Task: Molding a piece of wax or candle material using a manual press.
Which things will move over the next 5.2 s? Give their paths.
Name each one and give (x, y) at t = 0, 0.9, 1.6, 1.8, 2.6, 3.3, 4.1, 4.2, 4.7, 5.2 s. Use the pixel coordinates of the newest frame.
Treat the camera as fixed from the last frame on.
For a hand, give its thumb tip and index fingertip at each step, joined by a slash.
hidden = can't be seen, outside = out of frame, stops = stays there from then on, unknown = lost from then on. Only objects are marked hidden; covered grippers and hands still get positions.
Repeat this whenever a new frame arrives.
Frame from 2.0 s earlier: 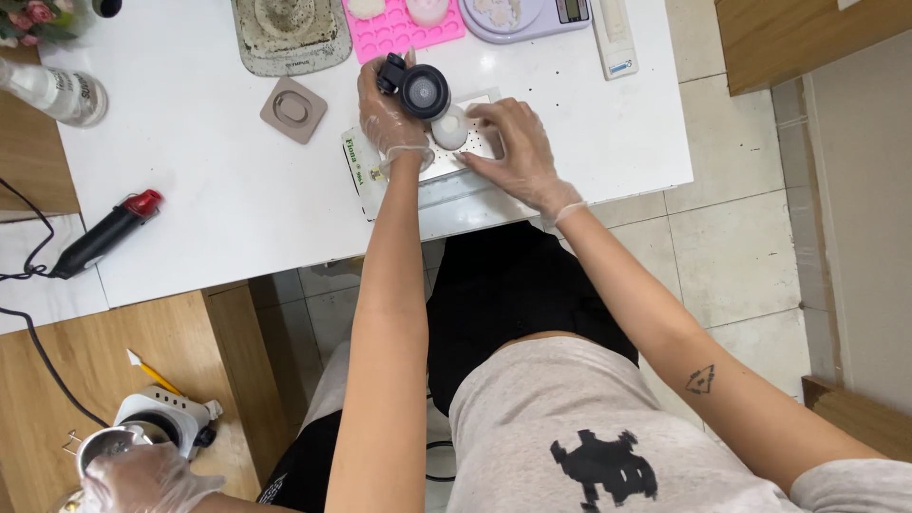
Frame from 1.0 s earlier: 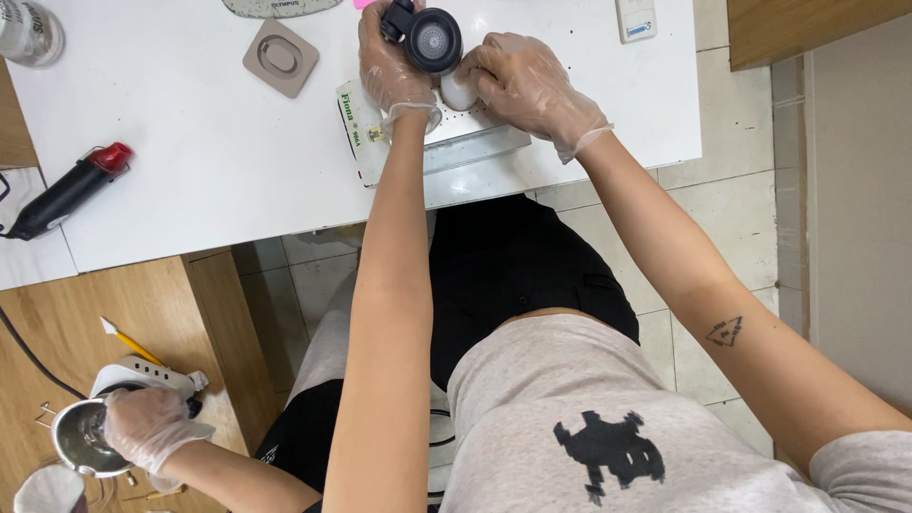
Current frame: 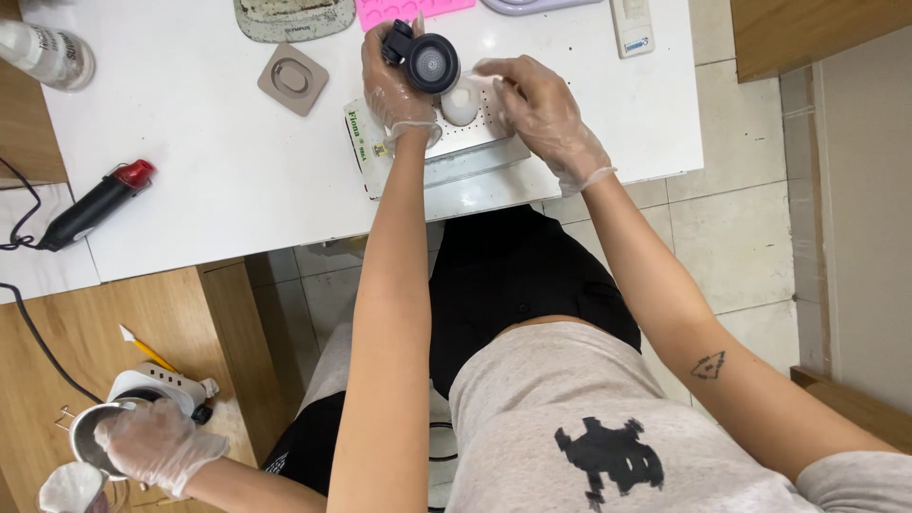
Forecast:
black handheld mini fan: (422, 60) (412, 61) (421, 82) (425, 83) (451, 74) stops
round translucent silicone mold: (460, 104) (469, 82) (544, 34) (577, 24) (610, 54) (591, 66) (596, 24) (588, 20) (596, 68) (587, 84)
white molded wax flower: hidden hidden (549, 32) (581, 25) (619, 69) hidden hidden (594, 40) (594, 72) (583, 84)
left hand: (412, 29)/(400, 27) (414, 90)/(391, 118) (427, 105)/(402, 130) (427, 110)/(402, 145) (606, 38)/(577, 40) (578, 31)/(568, 51) (605, 46)/(565, 19) (593, 46)/(560, 14) (580, 49)/(580, 14) (544, 59)/(562, 70)
right hand: (499, 86)/(481, 72) (458, 111)/(473, 56) (505, 79)/outside (526, 76)/outside (689, 70)/(616, 3) (634, 41)/(593, 33) (662, 22)/(618, 8) (645, 28)/(610, 13) (625, 33)/(596, 43) (635, 31)/(601, 72)

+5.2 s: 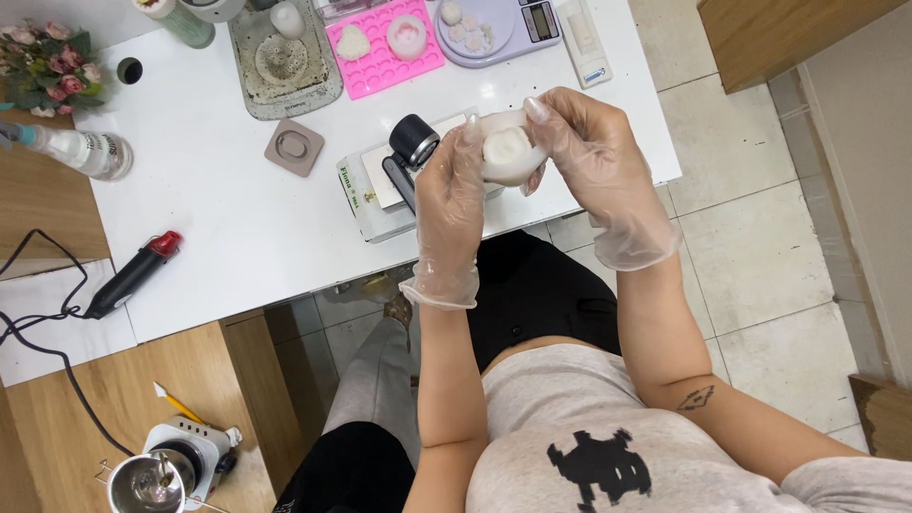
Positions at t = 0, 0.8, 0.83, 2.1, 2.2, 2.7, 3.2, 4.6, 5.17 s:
round translucent silicone mold: (509, 148) (503, 148) (503, 147) (491, 149) (492, 148) (504, 149) (498, 146) (489, 137) (495, 137)
white molded wax flower: (507, 148) (497, 148) (496, 149) (474, 142) (475, 142) (493, 148) (490, 145) (479, 130) (488, 134)
left hand: (468, 135)/(495, 135) (457, 129)/(498, 136) (456, 129)/(498, 135) (441, 142)/(474, 117) (443, 142)/(474, 117) (457, 133)/(486, 127) (456, 129)/(486, 123) (451, 131)/(477, 116) (454, 127)/(486, 120)
right hand: (532, 107)/(522, 136) (525, 141)/(518, 124) (525, 145)/(518, 123) (509, 145)/(496, 121) (509, 144)/(497, 120) (525, 149)/(511, 110) (520, 144)/(507, 109) (502, 121)/(488, 119) (506, 114)/(496, 116)

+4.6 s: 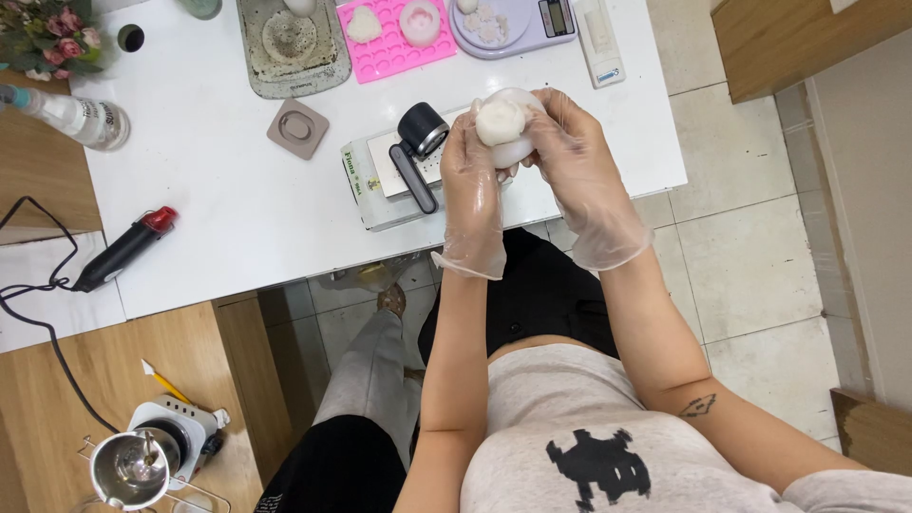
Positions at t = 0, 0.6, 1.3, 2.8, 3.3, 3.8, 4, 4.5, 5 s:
round translucent silicone mold: (510, 130) (516, 130) (536, 111) (600, 64) (540, 167) (532, 170) (530, 159) stops
white molded wax flower: (500, 121) (509, 126) (499, 160) (457, 166) (433, 162) (429, 163) (432, 161) (461, 160) (514, 151)
left hand: (471, 120)/(498, 107) (475, 117)/(507, 112) (481, 123)/(526, 119) (455, 134)/(463, 81) (430, 133)/(424, 77) (408, 129)/(420, 86) (417, 132)/(426, 82) (411, 116)/(474, 68) (449, 97)/(545, 63)
right hand: (526, 114)/(510, 110) (531, 106)/(519, 108) (540, 99)/(556, 93) (628, 59)/(611, 47) (550, 154)/(544, 154) (542, 167)/(538, 151) (548, 158)/(561, 135) (515, 147)/(545, 56) (496, 198)/(522, 97)

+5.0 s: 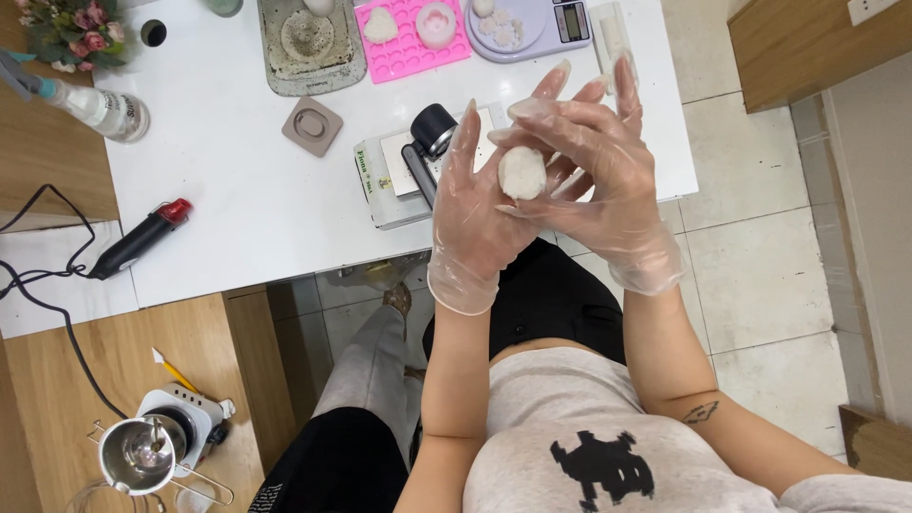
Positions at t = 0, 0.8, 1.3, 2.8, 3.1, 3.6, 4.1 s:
white molded wax flower: (522, 172) (597, 147) (521, 141) (141, 187) (127, 195) (122, 198) (130, 251)
left hand: (461, 120)/(553, 91) (514, 154)/(584, 113) (481, 155)/(530, 104) (87, 221)/(102, 129) (74, 229)/(86, 143) (99, 238)/(97, 179) (111, 276)/(103, 239)
right hand: (503, 216)/(530, 121) (554, 174)/(631, 88) (509, 201)/(576, 92) (523, 177)/(538, 125) (515, 178)/(529, 129) (473, 180)/(466, 131) (452, 166)/(439, 125)

